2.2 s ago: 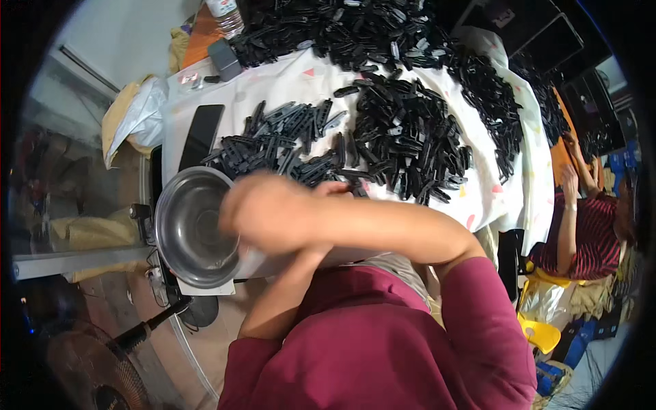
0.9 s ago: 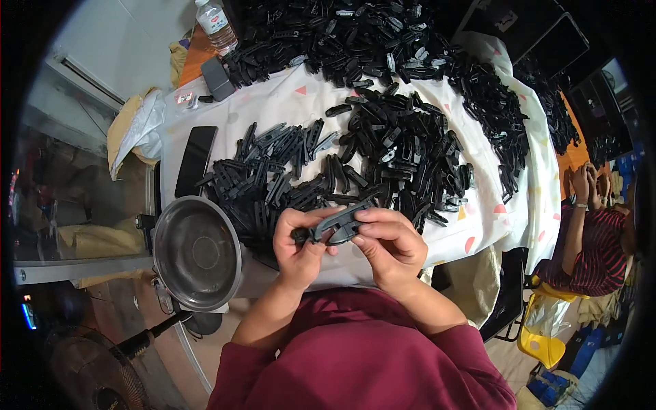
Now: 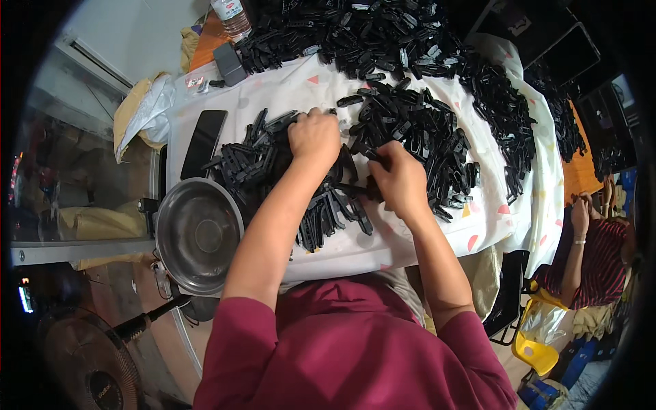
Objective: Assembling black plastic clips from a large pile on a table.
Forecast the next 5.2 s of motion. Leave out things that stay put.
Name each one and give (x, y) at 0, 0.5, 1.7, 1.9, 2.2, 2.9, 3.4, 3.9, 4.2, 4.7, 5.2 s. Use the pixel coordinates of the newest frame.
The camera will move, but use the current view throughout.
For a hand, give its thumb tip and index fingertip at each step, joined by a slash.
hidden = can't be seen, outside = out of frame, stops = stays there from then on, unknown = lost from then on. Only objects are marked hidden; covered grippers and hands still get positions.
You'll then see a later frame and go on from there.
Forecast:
long black plastic clip arm: hidden hidden hidden hidden hidden hidden (366, 131) (369, 178) (366, 200) (313, 177) hidden
short black plastic clip piece: hidden hidden hidden hidden hidden (396, 154) (374, 155) (371, 200) (370, 215) (325, 189) hidden
left hand: (334, 133)/(321, 124) (374, 175)/(373, 158) (223, 142)/(200, 129) (219, 136)/(194, 121) (333, 119)/(334, 119) (370, 130)/(364, 122) (365, 145)/(363, 129) (374, 204)/(357, 171) (366, 230)/(354, 196) (307, 173)/(310, 162) (343, 134)/(338, 135)
right hand: (374, 164)/(384, 156) (382, 178)/(390, 167) (376, 140)/(366, 132) (372, 145)/(364, 142) (382, 142)/(384, 133) (395, 173)/(399, 138) (394, 155)/(398, 148) (384, 204)/(403, 201) (376, 227)/(400, 201) (342, 201)/(345, 178) (376, 142)/(373, 114)

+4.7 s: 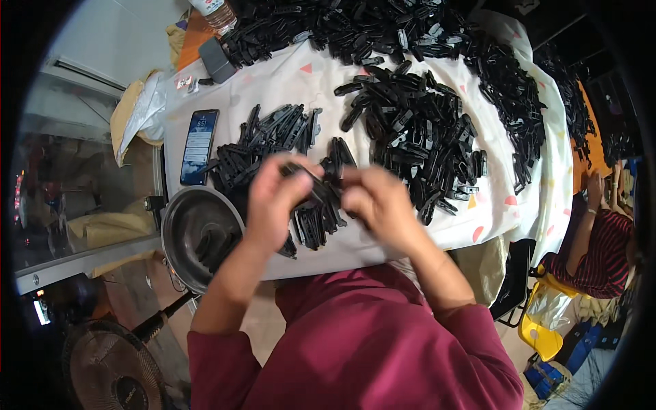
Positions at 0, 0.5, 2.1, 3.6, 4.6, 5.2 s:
short black plastic clip piece: hidden (377, 132) (398, 158) hidden hidden hidden
long black plastic clip arm: hidden hidden hidden hidden (334, 152) (358, 159)
left hand: (303, 176)/(306, 163) (341, 128)/(335, 130) (379, 145)/(373, 137) (338, 165)/(332, 155) (336, 131)/(344, 138) (363, 153)/(363, 148)
right hand: (343, 201)/(345, 177) (376, 139)/(371, 107) (407, 165)/(403, 147) (400, 130)/(400, 116) (369, 157)/(365, 147) (375, 177)/(379, 161)

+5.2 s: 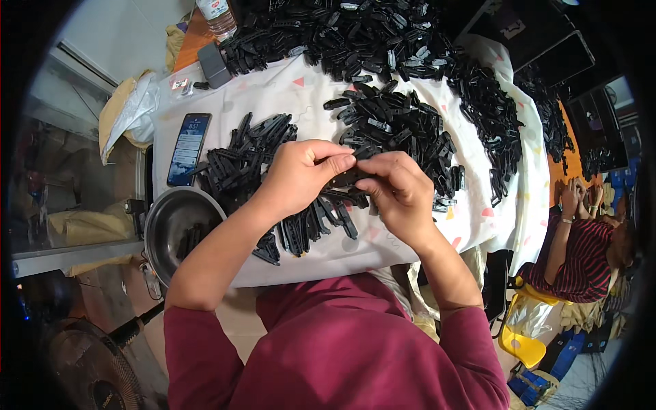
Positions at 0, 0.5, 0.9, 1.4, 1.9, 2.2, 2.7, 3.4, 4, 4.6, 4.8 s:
long black plastic clip arm: (343, 166) (328, 203) (298, 166) (299, 138) (299, 201) (276, 190) hidden hidden hidden hidden hidden
long black plastic clip arm: hidden hidden hidden (336, 146) (341, 173) (317, 174) (273, 147) hidden hidden hidden hidden
short black plastic clip piece: hidden hidden (362, 135) (353, 176) (343, 188) (322, 190) (272, 155) hidden hidden hidden hidden
long black plastic clip arm: hidden hidden hidden hidden hidden hidden hidden (329, 160) (323, 180) hidden hidden
short black plastic clip piece: hidden hidden hidden hidden hidden hidden (357, 128) (343, 185) (333, 190) hidden hidden
short black plastic clip piece: hidden hidden hidden hidden hidden hidden hidden hidden hidden (341, 125) (333, 178)
left hand: (349, 161)/(348, 156) (319, 220)/(324, 193) (301, 176)/(291, 168) (331, 134)/(334, 132) (350, 204)/(334, 160) (322, 200)/(314, 169) (269, 145)/(266, 140) (316, 167)/(312, 159) (321, 193)/(314, 172) (275, 216)/(267, 203) (300, 201)/(293, 200)
right hand: (359, 182)/(363, 167) (330, 218)/(340, 195) (366, 144)/(363, 127) (356, 185)/(360, 157) (339, 201)/(357, 166) (322, 204)/(334, 164) (358, 144)/(364, 121) (360, 186)/(363, 172) (328, 200)/(336, 174) (340, 133)/(337, 119) (347, 184)/(345, 171)

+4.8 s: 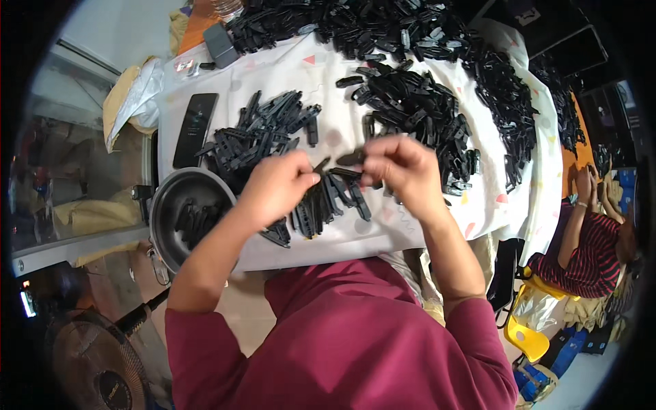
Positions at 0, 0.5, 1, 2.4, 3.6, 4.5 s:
long black plastic clip arm: (320, 166) (362, 176) (352, 176) hidden hidden hidden
short black plastic clip piece: (353, 158) (358, 191) (353, 188) hidden hidden hidden
black plastic clip: hidden hidden hidden (353, 134) (274, 114) hidden
short black plastic clip piece: hidden hidden hidden (366, 81) (355, 80) (385, 128)
left hand: (315, 182)/(308, 180) (354, 208)/(354, 171) (350, 206)/(348, 170) (336, 140)/(331, 126) (278, 105)/(269, 102) (344, 123)/(322, 116)
right hand: (367, 164)/(366, 150) (365, 197)/(370, 189) (364, 193)/(372, 186) (367, 153)/(367, 130) (347, 99)/(348, 81) (404, 132)/(396, 129)

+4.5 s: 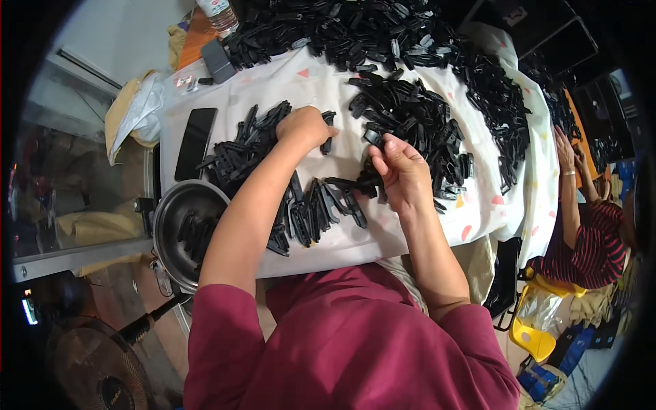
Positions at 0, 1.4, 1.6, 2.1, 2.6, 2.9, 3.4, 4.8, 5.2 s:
long black plastic clip arm: (327, 132) (383, 148) (371, 146) (377, 165) hidden hidden hidden hidden hidden
short black plastic clip piece: (374, 136) (381, 160) (371, 184) (375, 178) hidden hidden hidden hidden hidden
black plastic clip: hidden hidden hidden hidden hidden (422, 127) (411, 153) (360, 197) (289, 181)
left hand: (336, 135)/(315, 128) (365, 178)/(368, 139) (317, 149)/(355, 135) (378, 197)/(368, 157) (214, 216)/(196, 197) (294, 209)/(293, 200) (342, 208)/(338, 199) (353, 225)/(355, 190) (308, 197)/(308, 175)
right hand: (393, 139)/(385, 137) (383, 170)/(391, 152) (377, 192)/(387, 176) (374, 190)/(392, 163) (407, 146)/(422, 138) (414, 134)/(426, 124) (410, 160)/(410, 141) (370, 215)/(378, 190) (350, 198)/(363, 180)

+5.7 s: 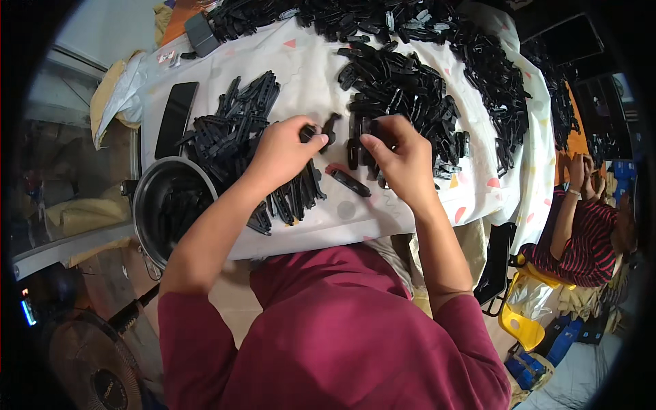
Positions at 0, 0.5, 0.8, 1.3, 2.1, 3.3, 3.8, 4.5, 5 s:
long black plastic clip arm: (329, 130) (339, 132) (341, 160) (323, 145) hidden hidden hidden hidden hidden
short black plastic clip piece: (369, 130) (364, 151) (345, 172) (323, 153) hidden hidden hidden hidden hidden
long black plastic clip arm: (351, 182) (351, 182) (351, 182) (351, 182) (371, 156) hidden hidden hidden hidden
long black plastic clip arm: hidden hidden hidden hidden hidden hidden (323, 165) (340, 158) (355, 168)
short black plastic clip piece: hidden hidden hidden hidden hidden (411, 80) (378, 158) (375, 174) (351, 183)
left hand: (323, 141)/(317, 141) (338, 149)/(330, 142) (341, 177)/(335, 151) (309, 134)/(310, 126) (358, 172)/(353, 161) (188, 204)/(172, 183) (319, 174)/(308, 165) (339, 161)/(336, 160) (354, 167)/(350, 159)
right hand: (366, 145)/(370, 138) (372, 162)/(378, 141) (353, 182)/(358, 166) (361, 158)/(374, 134) (390, 185)/(391, 169) (414, 100)/(404, 95) (383, 169)/(381, 148) (389, 175)/(387, 163) (362, 193)/(366, 186)

